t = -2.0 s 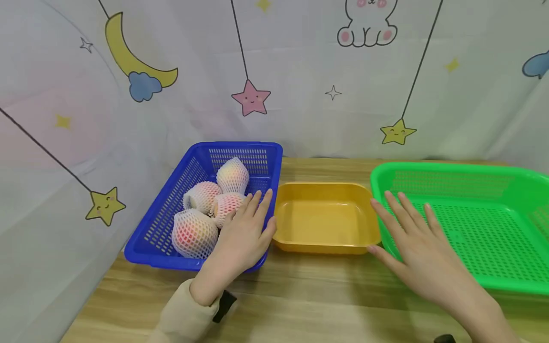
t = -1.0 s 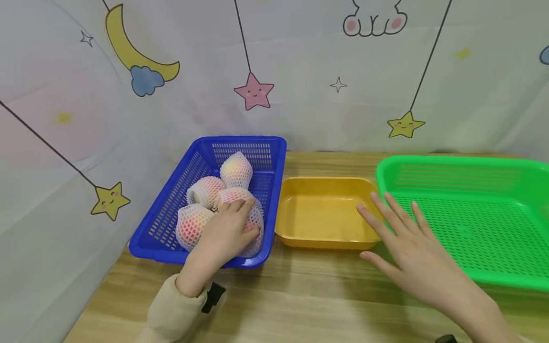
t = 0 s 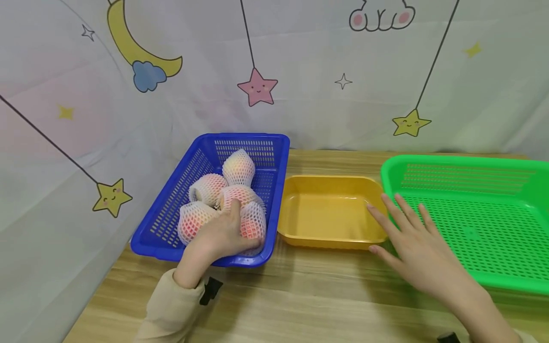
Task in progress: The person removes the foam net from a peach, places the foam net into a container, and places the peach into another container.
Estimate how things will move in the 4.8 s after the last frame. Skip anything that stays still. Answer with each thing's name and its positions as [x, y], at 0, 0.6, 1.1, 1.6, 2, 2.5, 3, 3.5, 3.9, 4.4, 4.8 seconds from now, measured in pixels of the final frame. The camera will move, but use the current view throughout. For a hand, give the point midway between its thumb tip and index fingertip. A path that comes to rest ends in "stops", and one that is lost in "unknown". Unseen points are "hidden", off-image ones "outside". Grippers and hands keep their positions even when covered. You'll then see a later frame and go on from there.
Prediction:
pink-orange peach: [247, 229] [248, 229] [245, 222] [246, 205] [257, 202] [276, 203] [310, 217] [323, 226] [326, 230] [327, 232] [331, 237]
white foam net: [250, 229] [251, 228] [249, 221] [250, 202] [262, 198] [281, 200] [318, 214] [330, 224] [334, 229] [337, 232] [341, 237]
left hand: [246, 222] [252, 222] [245, 218] [241, 204] [257, 198] [273, 200] [309, 215] [315, 223] [318, 227] [321, 231] [324, 236]

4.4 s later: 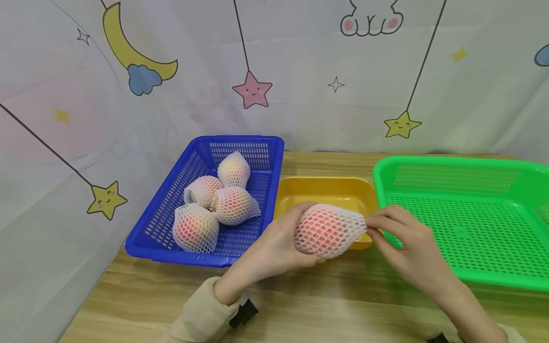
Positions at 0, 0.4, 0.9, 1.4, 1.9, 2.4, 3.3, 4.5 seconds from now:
pink-orange peach: [320, 232] [324, 236] [328, 236] [333, 235] [337, 237] [342, 237] [350, 230] [358, 226]
white foam net: [329, 231] [333, 236] [335, 237] [337, 238] [337, 238] [339, 240] [345, 232] [342, 227]
left hand: [314, 230] [317, 235] [317, 236] [318, 237] [318, 237] [318, 238] [305, 232] [299, 226]
right hand: [356, 228] [360, 231] [357, 234] [353, 236] [349, 238] [347, 242] [355, 236] [360, 230]

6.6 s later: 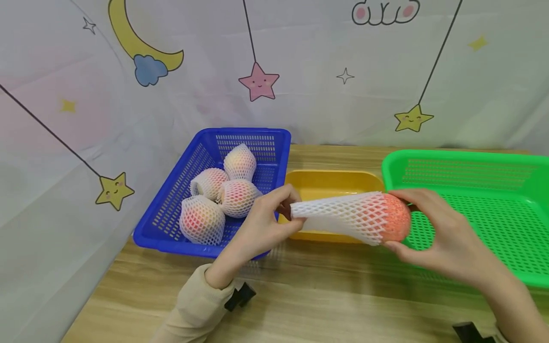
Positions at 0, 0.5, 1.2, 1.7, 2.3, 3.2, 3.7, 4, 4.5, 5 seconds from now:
pink-orange peach: [386, 219] [398, 222] [419, 221] [435, 217] [439, 201] [426, 196] [422, 200] [420, 204] [419, 210] [422, 211]
white foam net: [342, 215] [335, 204] [318, 191] [311, 191] [303, 195] [304, 199] [305, 203] stops
left hand: [297, 214] [293, 214] [302, 217] [310, 210] [306, 206] [314, 215] [322, 224] stops
right hand: [382, 221] [391, 223] [414, 223] [425, 218] [435, 204] [418, 198] [413, 201] [411, 206] stops

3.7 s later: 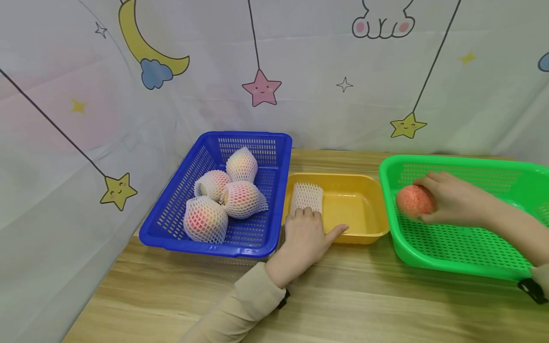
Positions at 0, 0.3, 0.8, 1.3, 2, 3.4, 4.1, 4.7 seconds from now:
pink-orange peach: [417, 202] [415, 206] [414, 211] [417, 212] [423, 211] stops
left hand: [323, 224] [321, 224] [321, 225] [324, 225] [331, 230] [299, 225] [274, 214] [254, 199]
right hand: [409, 203] [407, 208] [405, 212] [406, 209] [413, 210] [405, 221] [393, 239] [392, 245]

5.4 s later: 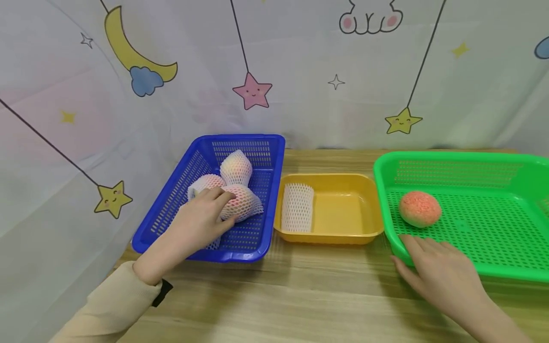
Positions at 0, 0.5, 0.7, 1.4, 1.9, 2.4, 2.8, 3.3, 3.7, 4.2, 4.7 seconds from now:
yellow-pink peach in foam net: [238, 203] [238, 203] [238, 203] [238, 203] [237, 203] [237, 204] [238, 204] [238, 204] [241, 199] [238, 193] [234, 185]
left hand: [231, 207] [228, 203] [232, 199] [237, 194] [242, 195] [241, 195] [241, 198] [242, 196] [243, 194] [240, 188] [234, 187]

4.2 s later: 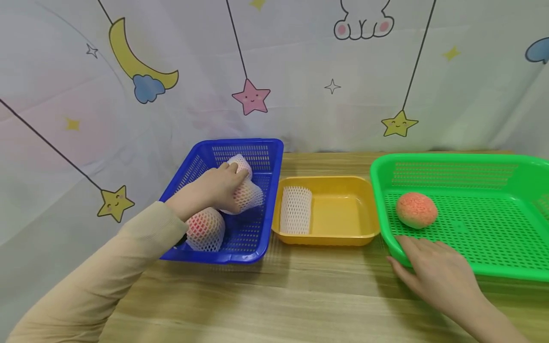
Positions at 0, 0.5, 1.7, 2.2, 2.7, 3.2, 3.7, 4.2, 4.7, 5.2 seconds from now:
yellow-pink peach in foam net: [238, 195] [234, 188] [254, 190] [272, 200] [285, 206] [295, 206] [304, 213] [311, 220] [319, 225] [320, 225]
left hand: [239, 191] [233, 190] [251, 190] [265, 198] [274, 207] [285, 205] [294, 212] [301, 218] [306, 221] [308, 224]
right hand: [385, 249] [388, 253] [389, 253] [389, 253] [389, 254] [389, 254] [389, 253] [390, 253] [383, 247] [368, 227]

